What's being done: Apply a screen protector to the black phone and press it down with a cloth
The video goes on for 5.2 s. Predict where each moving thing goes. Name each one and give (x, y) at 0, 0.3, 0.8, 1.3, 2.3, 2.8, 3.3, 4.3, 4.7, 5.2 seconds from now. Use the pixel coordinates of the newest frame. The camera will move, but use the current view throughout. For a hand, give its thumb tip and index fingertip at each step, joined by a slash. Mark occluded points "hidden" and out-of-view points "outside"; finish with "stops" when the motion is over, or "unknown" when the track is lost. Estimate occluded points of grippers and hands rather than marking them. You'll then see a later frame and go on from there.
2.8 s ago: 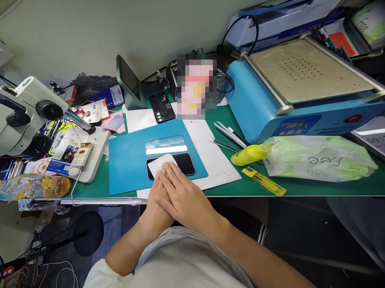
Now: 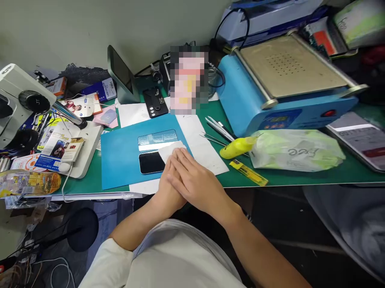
white cleaning cloth: (171, 153) (153, 155) (145, 165) (166, 151) (173, 151) (140, 163) (163, 159) (142, 167) (174, 153) (141, 158)
left hand: (192, 178)/(194, 158) (171, 177)/(170, 157) (163, 186)/(165, 167) (182, 174)/(182, 155) (192, 176)/(193, 156) (155, 188)/(157, 169) (180, 182)/(183, 163) (160, 196)/(162, 175) (188, 180)/(194, 161) (157, 185)/(158, 165)
right hand: (167, 175)/(169, 155) (145, 175)/(149, 158) (145, 192)/(144, 169) (157, 172)/(160, 154) (166, 170)/(169, 153) (130, 191)/(132, 170) (161, 185)/(161, 163) (134, 199)/(137, 174) (165, 179)/(170, 156) (131, 186)/(135, 164)

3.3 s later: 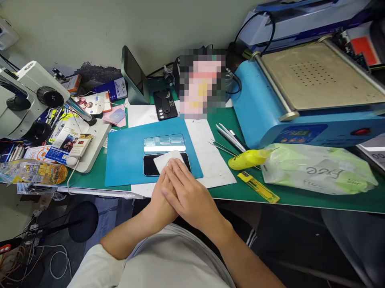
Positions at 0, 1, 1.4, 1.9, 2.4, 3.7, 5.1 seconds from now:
white cleaning cloth: (167, 162) (145, 168) (178, 157) (145, 159) (173, 162) (175, 159) (181, 157)
left hand: (182, 187)/(188, 167) (160, 198)/(164, 178) (190, 186)/(199, 167) (158, 187)/(162, 167) (185, 192)/(194, 173) (193, 190)/(200, 170) (198, 185)/(202, 164)
right hand: (163, 188)/(165, 166) (135, 199)/(140, 174) (167, 182)/(175, 160) (133, 186)/(138, 164) (167, 191)/(169, 167) (172, 184)/(173, 163) (174, 180)/(177, 159)

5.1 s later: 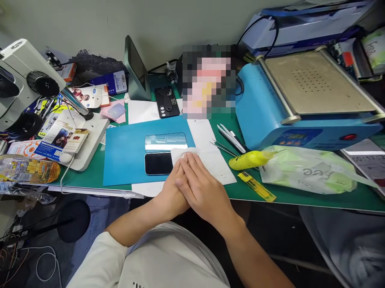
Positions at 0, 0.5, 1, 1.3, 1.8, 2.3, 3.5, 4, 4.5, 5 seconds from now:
white cleaning cloth: (183, 156) (155, 155) (166, 159) (179, 153) (146, 160) (170, 160) (139, 163) (129, 170) (128, 163) (137, 166)
clear glass screen protector: (166, 142) (166, 142) (166, 142) (166, 142) (166, 142) (166, 142) (166, 142) (164, 143) (164, 143) (162, 162)
left hand: (199, 184)/(204, 164) (167, 180)/(171, 160) (180, 187)/(191, 166) (196, 184)/(200, 164) (158, 188)/(164, 170) (189, 188)/(196, 167) (142, 176)/(148, 166) (134, 171)/(133, 172) (129, 163)/(129, 165) (143, 168)/(139, 165)
right hand: (177, 180)/(180, 158) (141, 177)/(148, 157) (164, 186)/(165, 164) (175, 175)/(175, 156) (135, 187)/(140, 165) (166, 188)/(166, 165) (166, 177)/(162, 158) (165, 136)/(166, 133) (168, 133)/(166, 137) (172, 157)/(170, 159)

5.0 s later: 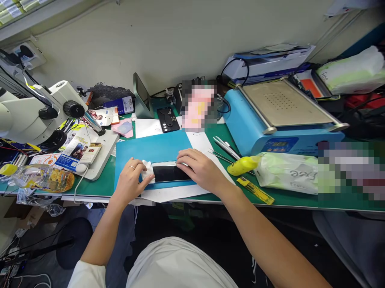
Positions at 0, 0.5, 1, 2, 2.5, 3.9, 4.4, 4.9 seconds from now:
white cleaning cloth: (147, 172) (149, 173) (137, 175) (131, 167) stops
left hand: (153, 174)/(148, 172) (143, 173)/(143, 176) (132, 174)/(139, 165) (160, 181)/(158, 157) (157, 177)/(157, 157) (161, 185)/(160, 164) stops
right hand: (178, 164)/(176, 166) (181, 168)/(176, 169) (180, 169)/(176, 171) (182, 175)/(178, 176) (178, 173)/(177, 158) (187, 180)/(187, 158) stops

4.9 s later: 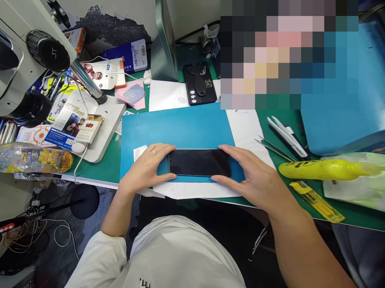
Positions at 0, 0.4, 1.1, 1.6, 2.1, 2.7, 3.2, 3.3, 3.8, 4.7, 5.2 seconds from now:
white cleaning cloth: (140, 154) (140, 154) (140, 154) (140, 154) (140, 154) (140, 154) (140, 154) (140, 154) (144, 159) (167, 158) (172, 157)
left hand: (177, 176)/(179, 148) (176, 175)/(179, 148) (176, 174)/(179, 149) (176, 174)/(179, 146) (176, 173)/(178, 147) (175, 172)/(178, 147) (175, 171)/(179, 149) (174, 170)/(178, 149) (151, 161)/(154, 153) (173, 162)/(174, 162) (169, 163)/(179, 160)
right hand: (214, 173)/(219, 145) (214, 173)/(218, 144) (213, 173)/(218, 145) (213, 172)/(218, 144) (214, 172)/(217, 145) (214, 172)/(217, 145) (227, 165)/(231, 141) (243, 158)/(238, 142) (249, 157)/(236, 144) (235, 165)/(223, 154) (242, 170)/(230, 158)

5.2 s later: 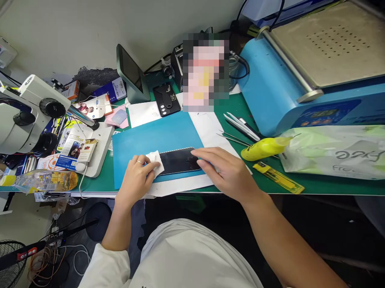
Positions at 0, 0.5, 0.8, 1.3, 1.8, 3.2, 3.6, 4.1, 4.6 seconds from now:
white cleaning cloth: (154, 163) (159, 161) (167, 160) (184, 158) (168, 160) (167, 156) (167, 157) (178, 163) (174, 162)
left hand: (151, 168)/(160, 165) (154, 167)/(166, 162) (161, 168)/(173, 162) (180, 168)/(189, 162) (164, 170)/(171, 162) (163, 172)/(171, 162) (162, 175)/(171, 164) (164, 181)/(176, 168) (166, 175)/(174, 168)
right hand: (199, 164)/(186, 156) (208, 172)/(196, 166) (209, 170)/(198, 166) (207, 171)/(198, 167) (208, 172)/(200, 167) (208, 171)/(197, 166) (206, 172)/(196, 167) (206, 171)/(196, 165) (186, 171)/(171, 166)

